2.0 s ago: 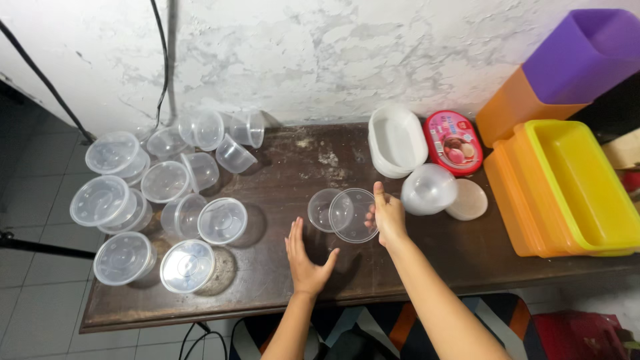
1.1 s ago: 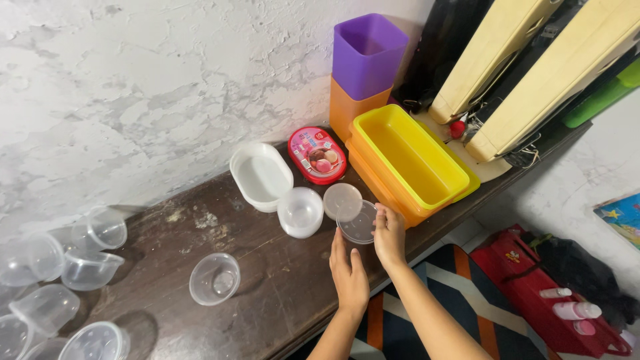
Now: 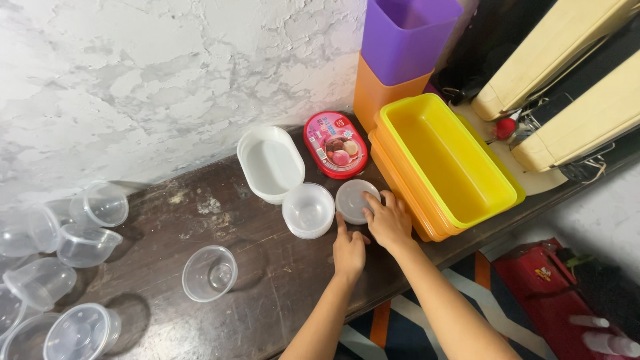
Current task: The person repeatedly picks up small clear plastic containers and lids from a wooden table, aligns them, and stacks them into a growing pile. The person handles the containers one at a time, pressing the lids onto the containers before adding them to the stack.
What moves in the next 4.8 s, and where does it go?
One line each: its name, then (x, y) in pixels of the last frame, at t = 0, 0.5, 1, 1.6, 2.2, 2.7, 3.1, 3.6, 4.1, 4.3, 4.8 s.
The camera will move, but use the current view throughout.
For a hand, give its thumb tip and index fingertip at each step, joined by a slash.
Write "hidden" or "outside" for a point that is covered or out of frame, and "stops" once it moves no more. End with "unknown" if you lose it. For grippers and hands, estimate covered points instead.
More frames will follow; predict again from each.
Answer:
clear plastic cup: (210, 273) (210, 273) (210, 273) (210, 249) (307, 198) (310, 203) (289, 214) stops
clear round plastic lid: outside outside outside outside outside outside outside outside (92, 353) (94, 355) (167, 293)
clear plastic cup: outside outside outside outside outside outside outside outside (97, 355) (98, 358) (169, 295)
left hand: (357, 237)/(335, 215) (303, 265)/(302, 246) (170, 306)/(158, 295) (189, 285)/(181, 259) (288, 223)/(276, 199) (300, 222)/(283, 205) (237, 234)/(221, 215) outside outside outside (118, 355)/(108, 338)
right hand: (364, 211)/(365, 193) (326, 208)/(332, 186) (203, 260)/(211, 231) (225, 254)/(235, 228) (332, 199)/(333, 182) (326, 208)/(332, 187) (275, 200)/(275, 180) (79, 344)/(75, 337) outside/(79, 345) outside/(83, 346) (162, 313)/(170, 287)

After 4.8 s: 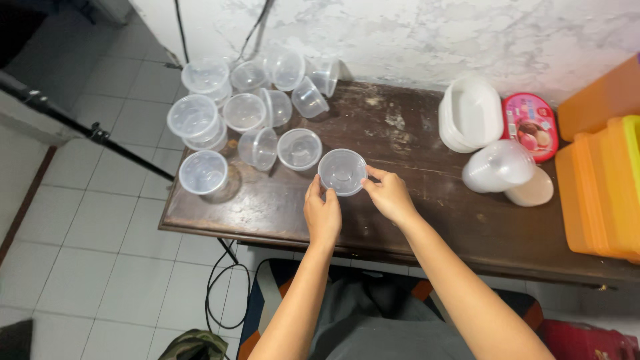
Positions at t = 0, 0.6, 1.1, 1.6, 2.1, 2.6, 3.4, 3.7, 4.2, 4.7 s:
clear round plastic lid: (342, 171) (389, 180) (388, 180) (387, 183) (389, 185) (388, 188) (388, 182) (391, 178) (414, 175) (416, 174)
clear plastic cup: (342, 174) (389, 183) (388, 182) (387, 185) (388, 187) (388, 192) (386, 187) (387, 181) (391, 175) (401, 174)
left hand: (328, 190)/(316, 175) (375, 202)/(370, 176) (407, 210)/(364, 164) (409, 199)/(375, 160) (406, 199)/(380, 165) (404, 199)/(379, 165) (402, 197)/(385, 168) (402, 200)/(382, 161) (409, 202)/(377, 159) (409, 204)/(380, 171)
right hand: (363, 181)/(368, 167) (410, 193)/(417, 180) (390, 164)/(391, 146) (371, 157)/(387, 157) (380, 150)/(392, 154) (364, 178)/(364, 173) (368, 176)/(379, 176) (375, 170)/(400, 171) (415, 124)/(424, 151) (454, 137)/(441, 153)

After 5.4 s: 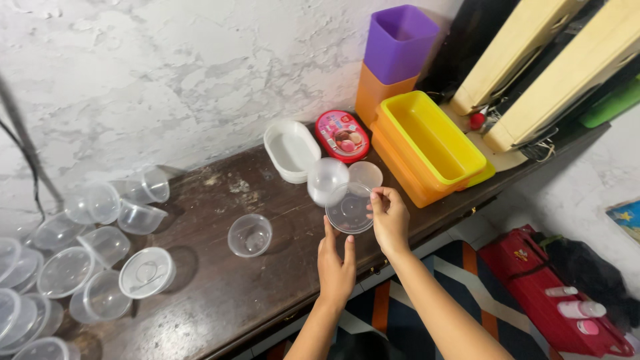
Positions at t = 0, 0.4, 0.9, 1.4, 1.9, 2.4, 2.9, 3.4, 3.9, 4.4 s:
clear round plastic lid: (350, 208) (382, 201) (363, 182) (362, 182) stops
clear plastic cup: (250, 235) (250, 235) (250, 235) (250, 235) (250, 235) (250, 235) (250, 235) (241, 239) (251, 209) (318, 174)
left hand: (351, 239)/(325, 215) (386, 233)/(354, 206) (373, 210)/(343, 192) (369, 209)/(340, 190) (368, 210)/(344, 189) (359, 222)/(338, 196) (252, 259)/(247, 240) (224, 273)/(206, 258) (232, 245)/(221, 222) (299, 203)/(293, 180)
right hand: (373, 194)/(372, 192) (403, 204)/(404, 191) (380, 189)/(381, 173) (374, 188)/(375, 173) (367, 191)/(363, 179) (367, 183)/(363, 175) (281, 224)/(276, 212) (256, 248)/(264, 225) (275, 216)/(280, 198) (335, 183)/(343, 165)

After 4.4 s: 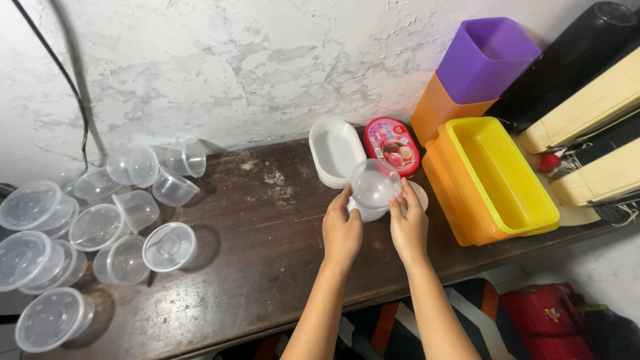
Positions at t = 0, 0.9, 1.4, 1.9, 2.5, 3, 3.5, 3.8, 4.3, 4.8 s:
clear round plastic lid: (168, 247) (168, 247) (162, 243) (181, 238) (266, 249) (276, 252) (277, 254) (279, 256) (271, 257) (273, 261)
clear plastic cup: (172, 249) (172, 249) (166, 246) (183, 242) (266, 252) (276, 255) (277, 257) (278, 260) stops
left hand: (351, 212)/(348, 185) (329, 214)/(315, 188) (166, 266)/(137, 266) (157, 271)/(148, 259) (246, 286)/(234, 263) (268, 291)/(240, 266) (294, 273)/(259, 245) (292, 276)/(260, 244) (292, 276)/(258, 244) (293, 275)/(265, 247)
right hand: (392, 198)/(403, 180) (383, 193)/(391, 176) (200, 242)/(198, 221) (196, 242)/(202, 221) (283, 255)/(288, 238) (290, 258)/(298, 235) (272, 257)/(265, 234) (275, 256)/(269, 233) (259, 255)/(239, 234) (249, 284)/(241, 262)

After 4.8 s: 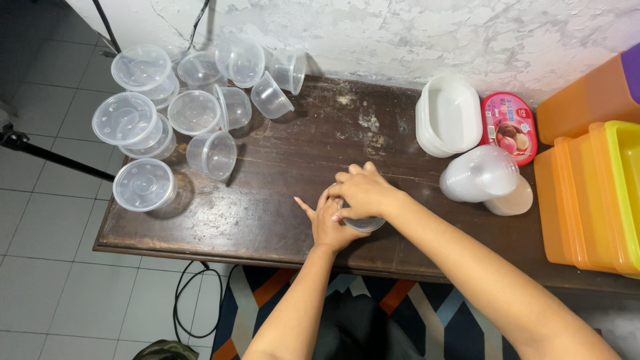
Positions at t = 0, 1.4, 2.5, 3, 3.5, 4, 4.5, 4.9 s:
clear round plastic lid: (361, 208) (379, 191) (548, 221) (544, 211) (515, 193) stops
clear plastic cup: (361, 212) (373, 203) stops
left hand: (376, 229)/(352, 192) (377, 241)/(324, 175) (560, 261)/(538, 205) (551, 246)/(518, 206) (526, 227)/(497, 194) (525, 226)/(502, 197) (540, 239)/(535, 217) (440, 221)/(439, 208)
right hand: (338, 223)/(333, 199) (404, 176)/(400, 174) (601, 228)/(600, 226) (564, 218)/(579, 207) (526, 204)/(543, 189) (526, 208)/(530, 189) (561, 211)/(572, 195) (485, 205)/(481, 192)

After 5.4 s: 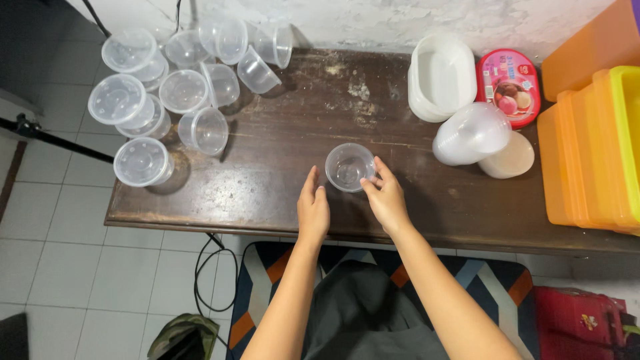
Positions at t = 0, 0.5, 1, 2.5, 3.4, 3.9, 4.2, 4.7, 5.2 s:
clear plastic cup: (350, 167) (383, 154) (495, 133) (484, 132) stops
clear plastic cup with lid: (203, 130) (203, 130) (203, 130) (203, 130) (207, 128) (244, 136) (307, 143) (343, 157) (340, 163)
left hand: (319, 187)/(313, 167) (346, 177)/(352, 152) (452, 152)/(466, 122) (333, 139)/(316, 108) (200, 155)/(176, 131) (233, 162)/(209, 134) (286, 165)/(274, 147) (323, 182)/(317, 160) (356, 183)/(322, 143)
right hand: (363, 180)/(377, 158) (403, 170)/(416, 148) (518, 160)/(537, 134) (410, 115)/(416, 91) (238, 131)/(245, 113) (258, 133)/(259, 116) (322, 142)/(322, 122) (358, 155)/(362, 139) (341, 166)/(324, 134)

